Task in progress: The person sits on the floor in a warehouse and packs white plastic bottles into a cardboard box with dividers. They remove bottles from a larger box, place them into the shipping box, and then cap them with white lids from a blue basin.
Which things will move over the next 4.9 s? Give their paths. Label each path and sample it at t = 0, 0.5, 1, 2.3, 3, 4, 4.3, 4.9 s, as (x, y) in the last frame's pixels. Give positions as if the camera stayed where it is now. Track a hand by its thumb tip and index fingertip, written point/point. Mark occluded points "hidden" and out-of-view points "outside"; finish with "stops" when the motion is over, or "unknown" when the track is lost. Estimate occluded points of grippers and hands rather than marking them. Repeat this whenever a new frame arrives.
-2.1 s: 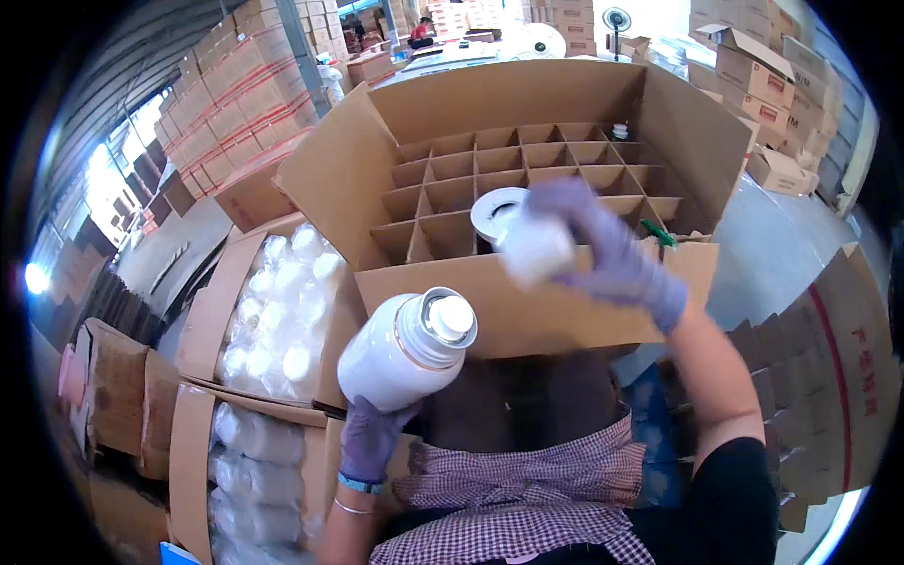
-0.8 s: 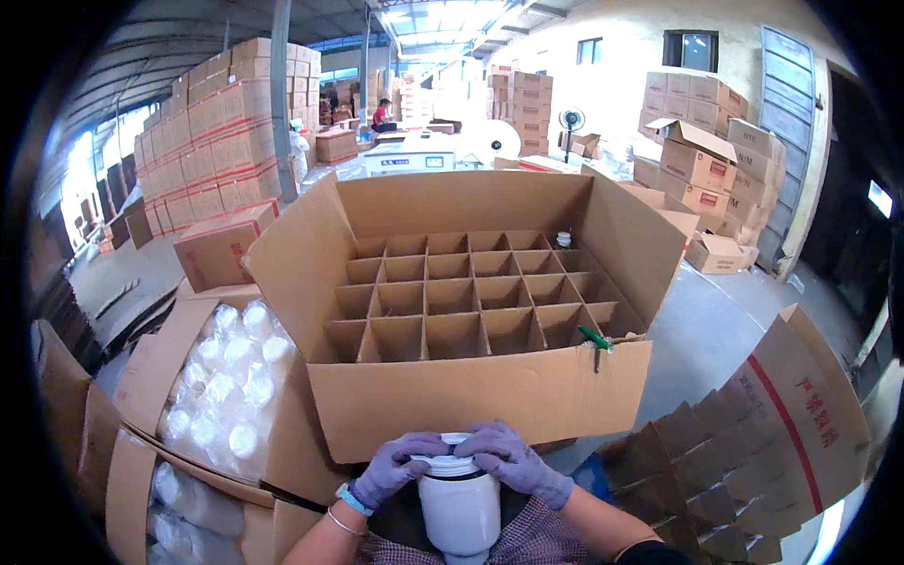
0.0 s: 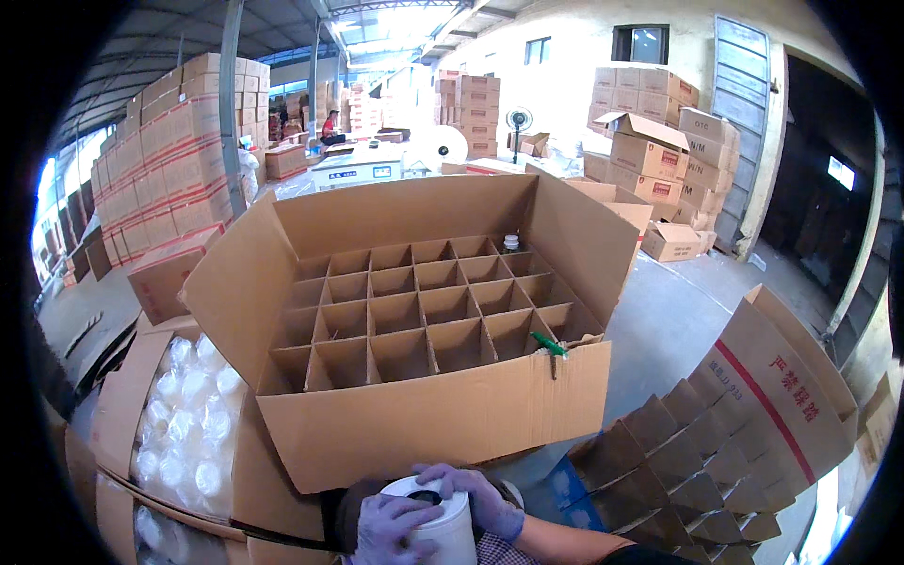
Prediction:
white thermos jug body: (441, 537) (418, 542) outside outside outside outside (469, 536) (432, 523)
white round base with black center: (422, 497) (400, 496) hidden (459, 531) (470, 536) outside (478, 494) (421, 475)
green-handled tool: (549, 346) (549, 346) (549, 346) (549, 346) (528, 327) outside (486, 436) (522, 391)
left hand: (446, 549)/(440, 513) (382, 477)/(385, 467) (408, 544)/(399, 521) outside/(428, 532) outside/(426, 536) outside/(464, 547) outside/(427, 540) unknown
right hand: (453, 482)/(444, 499) (413, 515)/(396, 478) outside (454, 557)/(422, 522) (520, 337)/(517, 331) outside (481, 455)/(485, 455) (565, 317)/(569, 301)

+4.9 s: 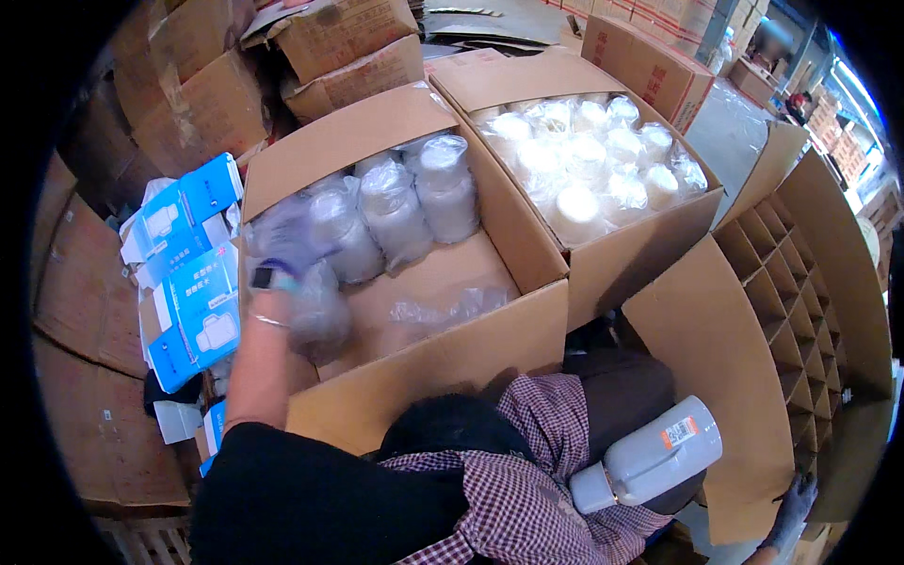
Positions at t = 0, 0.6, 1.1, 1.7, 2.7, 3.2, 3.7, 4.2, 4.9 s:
white thermos jug body: (661, 452) (661, 452) (661, 452) (661, 452) (657, 456) (712, 563) outside hidden hidden
green-handled tool: (770, 475) (799, 485) stops
clear plastic bag: (314, 304) (695, 283) (757, 375) (761, 355) (666, 433) (719, 543) outside hidden hidden
left hand: (341, 243)/(322, 215) (603, 14)/(647, 75) (816, 232)/(814, 230) (736, 333)/(757, 319) (621, 476)/(633, 452) outside (696, 347)/(702, 334) (489, 169)/(485, 157) (326, 302)/(298, 255)
right hand: (799, 476)/(808, 473) (712, 456)/(767, 412) (770, 393)/(781, 370) (770, 408)/(796, 393) (598, 514)/(628, 502) outside outside outside (736, 471)/(765, 454)

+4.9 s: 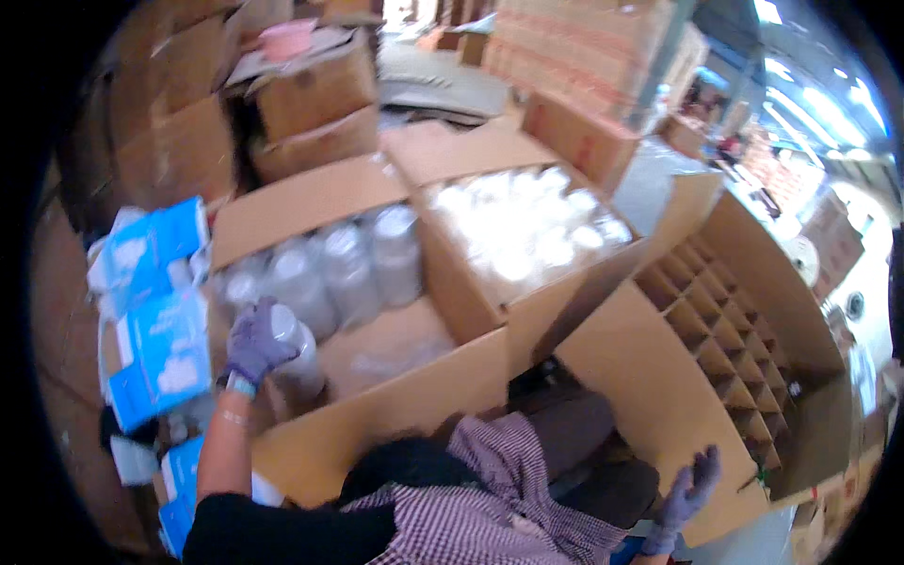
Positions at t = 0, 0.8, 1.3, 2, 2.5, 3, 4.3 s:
white thermos jug body: (295, 360) (596, 484) (584, 376) (603, 405) (640, 413) (670, 449) (640, 473)
white cup lid: (280, 323) (609, 555) (705, 425) (765, 404) stops
white round base with black center: hidden (602, 445) (599, 413) (591, 350) (621, 357) (702, 308) (696, 322)
silver glass liner with white stopper: (800, 395) (800, 395) (800, 395) (800, 395) (800, 395) (800, 395) (856, 383)
left hand: (294, 348)/(271, 302) (568, 494)/(604, 447) (566, 329)/(583, 338) (573, 362)/(579, 358) (600, 405)/(602, 370) (692, 330)/(689, 309) (857, 345)/(874, 319)
right hand: (689, 470)/(714, 451) (631, 560)/(620, 537) (690, 462)/(738, 408) (653, 449)/(661, 428) (719, 476)/(682, 455) (666, 511)/(700, 496) (676, 519)/(685, 494)

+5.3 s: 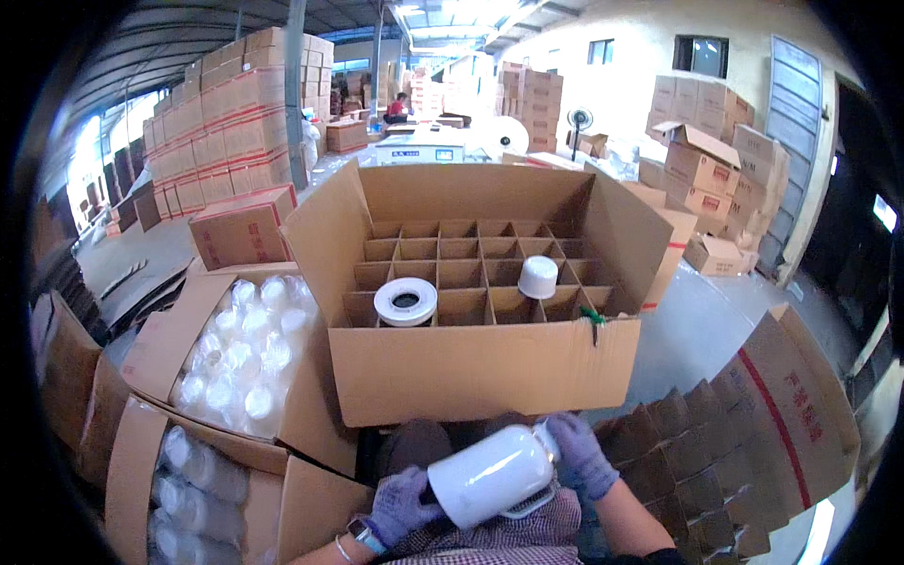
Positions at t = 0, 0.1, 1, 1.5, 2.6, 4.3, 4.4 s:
white thermos jug body: (490, 476) (495, 456) (467, 460) (441, 494) (383, 387) (462, 454) (462, 454)
white cup lid: (538, 277) (538, 277) (538, 277) (538, 277) (460, 382) (466, 504) (466, 504)
white round base with black center: (405, 301) (405, 301) (405, 301) (405, 301) (405, 301) (414, 383) (415, 381)
silver glass liner with white stopper: hidden hidden (455, 467) (444, 517) hidden hidden hidden
left hand: (445, 507)/(436, 477) (446, 485)/(434, 449) (413, 462)/(395, 423) (420, 508)/(409, 457) (331, 432)/(331, 415) (392, 365)/(409, 338) (407, 376)/(414, 343)
right hand: (547, 431)/(544, 423) (559, 407)/(549, 401) (463, 490)/(477, 413) (470, 540)/(439, 477) (462, 396)/(453, 356) (424, 381)/(430, 339) (423, 381)/(429, 341)

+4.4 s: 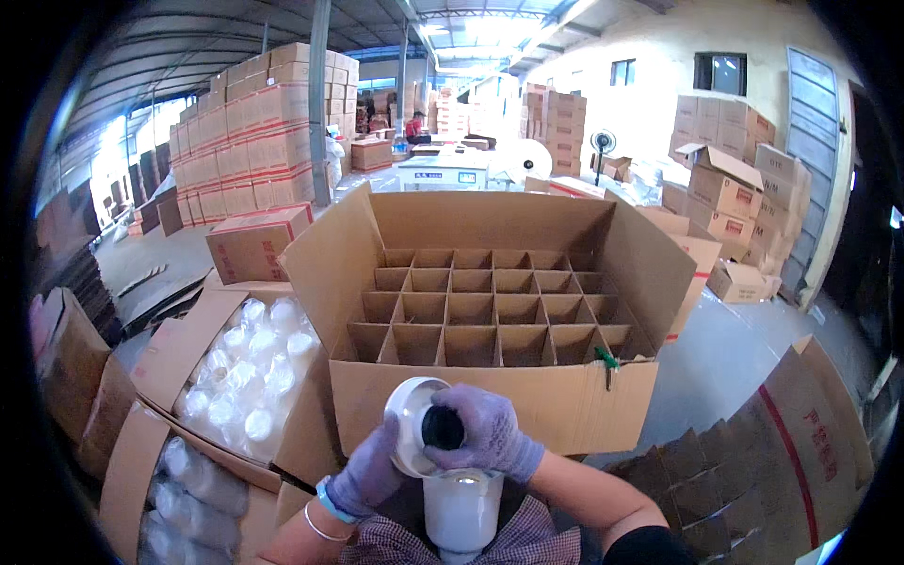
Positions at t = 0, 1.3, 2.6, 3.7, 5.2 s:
white thermos jug body: (462, 506) (468, 505) (458, 546) (487, 541) (488, 532)
white round base with black center: (425, 425) (472, 456) (441, 512) (512, 493) (516, 496)
left hand: (409, 425)/(425, 387) (465, 476)/(475, 454) (473, 496)/(474, 470) (468, 539)/(468, 497) (467, 539)/(472, 498)
right hand: (433, 426)/(443, 385) (501, 466)/(485, 456) (463, 558)/(435, 529) (481, 495)/(463, 471) (522, 534)/(479, 473)

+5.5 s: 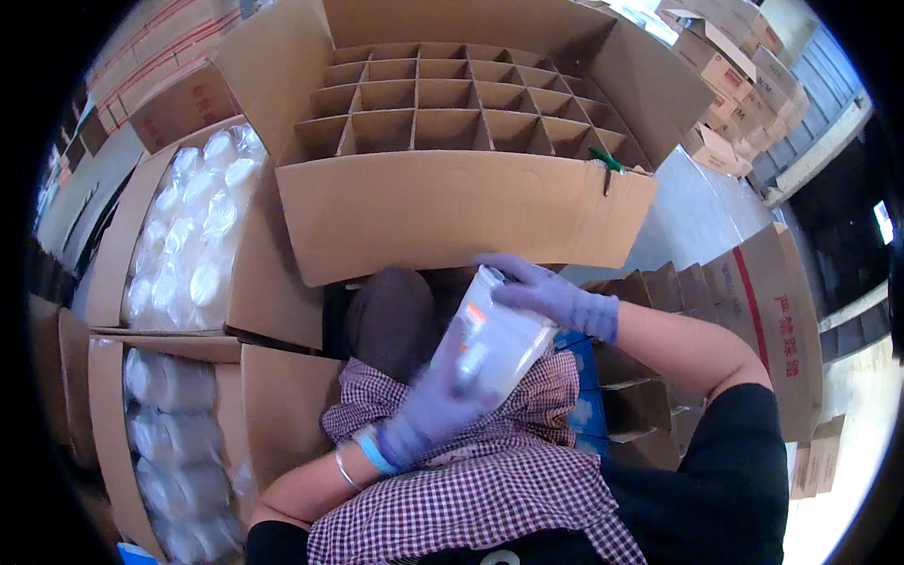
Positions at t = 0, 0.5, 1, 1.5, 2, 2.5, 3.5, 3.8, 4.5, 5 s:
white thermos jug body: (492, 346) (504, 364) (503, 366) (507, 362) (484, 328) (456, 349) (449, 338) (461, 334) (449, 341) (500, 429)
white cup lid: hidden hidden hidden hidden (459, 404) (471, 413) (472, 403) (476, 390) hidden hidden
white round base with black center: (517, 292) (530, 319) (529, 320) (541, 316) (508, 262) (444, 282) (438, 277) (452, 271) (443, 284) (511, 400)
left hand: (499, 404)/(465, 324) (482, 383)/(467, 317) (482, 375)/(469, 319) (485, 366)/(471, 319) (431, 270)/(425, 250) (420, 323)/(415, 284) (392, 270)/(414, 268) (436, 281)/(447, 286) (434, 261)/(451, 249) (478, 357)/(483, 339)
right hand: (495, 303)/(475, 269) (496, 315)/(466, 280) (504, 318)/(479, 284) (500, 320)/(474, 290) (532, 293)/(524, 269) (463, 307)/(457, 284) (490, 291)/(479, 264) (494, 281)/(472, 273) (462, 321)/(461, 285) (529, 445)/(466, 420)

